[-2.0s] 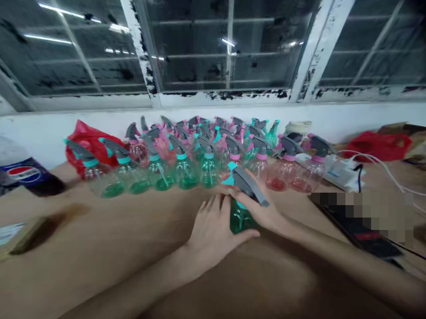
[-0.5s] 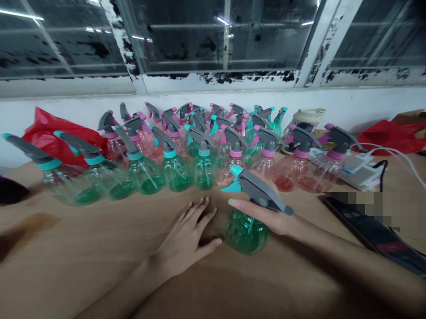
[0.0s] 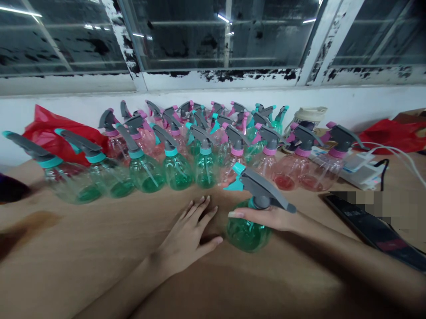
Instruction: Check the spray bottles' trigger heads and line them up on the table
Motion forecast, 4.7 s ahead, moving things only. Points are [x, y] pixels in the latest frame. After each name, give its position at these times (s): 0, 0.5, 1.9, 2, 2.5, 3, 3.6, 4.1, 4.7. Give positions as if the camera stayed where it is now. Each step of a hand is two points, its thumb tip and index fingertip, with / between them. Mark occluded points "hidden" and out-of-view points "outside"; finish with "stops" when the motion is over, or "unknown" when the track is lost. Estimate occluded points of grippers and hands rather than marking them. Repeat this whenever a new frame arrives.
green spray bottle with grey and teal trigger head: [251, 217] [251, 217] [252, 216] [251, 217] [248, 227] [250, 228] [249, 225] stops

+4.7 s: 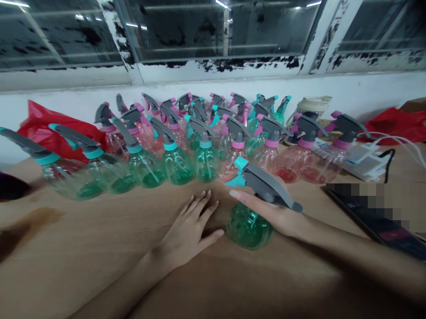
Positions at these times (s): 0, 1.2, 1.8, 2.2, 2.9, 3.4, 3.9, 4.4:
green spray bottle with grey and teal trigger head: [251, 216] [244, 222] [58, 286] outside [30, 189] [29, 181] stops
green spray bottle with grey and teal trigger head: [67, 175] [67, 175] [67, 175] [67, 175] [64, 189] [69, 253] [185, 271] [250, 232]
left hand: [222, 233]/[218, 202] [236, 253]/[225, 204] [62, 305]/[52, 256] [10, 199]/outside [37, 191]/[25, 175] outside/[31, 244] [184, 286]/[180, 248] [231, 229]/[230, 212]
right hand: [231, 195]/[227, 180] [228, 198]/[229, 191] outside/[44, 228] [28, 192]/[67, 175] [36, 195]/[75, 173] [35, 284]/[90, 227] [185, 300]/[177, 212] [232, 202]/[224, 192]

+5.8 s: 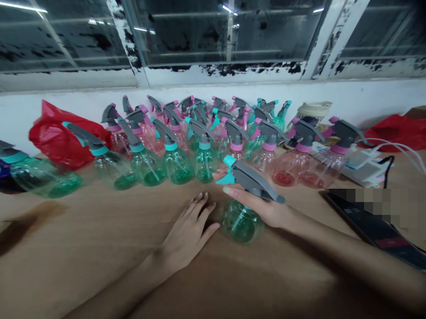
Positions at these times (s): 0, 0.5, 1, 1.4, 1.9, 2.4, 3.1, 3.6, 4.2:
right hand: [227, 192]/[224, 185] [226, 192]/[223, 184] [224, 192]/[222, 185] [226, 193]/[219, 180] [228, 194]/[224, 185] [227, 190]/[223, 180] [227, 192]/[221, 184] [227, 188]/[223, 185] [229, 191]/[234, 197]

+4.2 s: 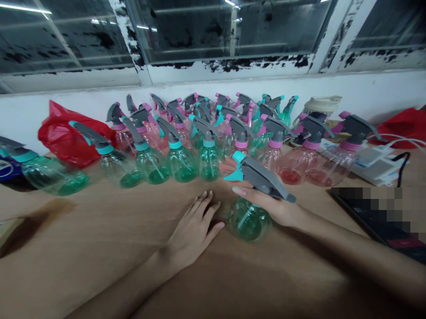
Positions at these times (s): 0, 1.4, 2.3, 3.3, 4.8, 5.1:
green spray bottle with grey and teal trigger head: [251, 211] [250, 211] [153, 239] [74, 190] [79, 171] [79, 171]
green spray bottle with grey and teal trigger head: [118, 166] [118, 166] [118, 166] [118, 166] [133, 229] [193, 256]
left hand: [222, 224]/[219, 203] [221, 225]/[219, 204] [158, 258]/[151, 226] [77, 195]/[66, 177] [129, 251]/[121, 210] [191, 292]/[185, 234]
right hand: [234, 189]/[239, 195] [232, 194]/[235, 152] [202, 253]/[194, 197] [108, 190]/[114, 176] [114, 247]/[131, 203] [172, 308]/[172, 226]

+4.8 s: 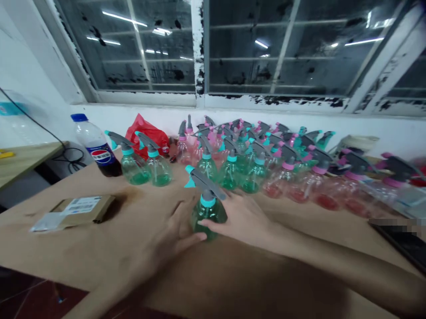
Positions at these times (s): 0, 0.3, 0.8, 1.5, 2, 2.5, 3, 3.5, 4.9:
green spray bottle with grey and teal trigger head: [209, 214] [263, 242] [305, 242] [307, 231] [308, 230] [306, 231] [309, 233] stops
left hand: [202, 231]/[195, 199] [264, 271]/[253, 225] [312, 276]/[288, 225] [285, 274]/[279, 218] [285, 275]/[278, 219] [283, 272]/[277, 220] [285, 274]/[279, 222] [283, 270]/[278, 223] [283, 270]/[280, 225]
right hand: [204, 222]/[208, 194] [271, 266]/[253, 214] [308, 223]/[298, 205] [292, 209]/[289, 201] [292, 210]/[289, 199] [292, 209]/[284, 196] [292, 209]/[296, 210] [296, 216]/[291, 197] [293, 214]/[288, 196]

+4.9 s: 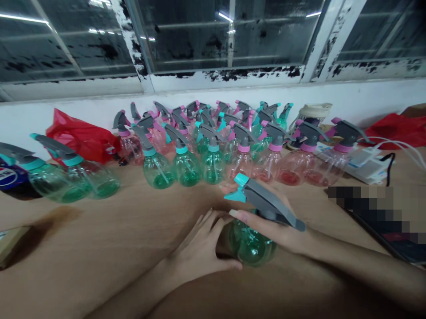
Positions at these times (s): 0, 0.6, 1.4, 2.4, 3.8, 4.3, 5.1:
green spray bottle with grey and teal trigger head: [254, 233] [253, 233] [254, 231] [254, 232] [245, 235] [162, 275] [100, 214]
left hand: [241, 270]/[238, 220] [240, 269]/[238, 219] [243, 269]/[239, 217] [240, 269]/[239, 217] [251, 269]/[237, 209] [182, 277]/[170, 241] [108, 212]/[98, 201]
right hand: [233, 215]/[229, 194] [235, 214]/[231, 201] [235, 212]/[225, 200] [235, 214]/[229, 196] [224, 214]/[223, 194] [117, 273]/[131, 221] [163, 218]/[147, 191]

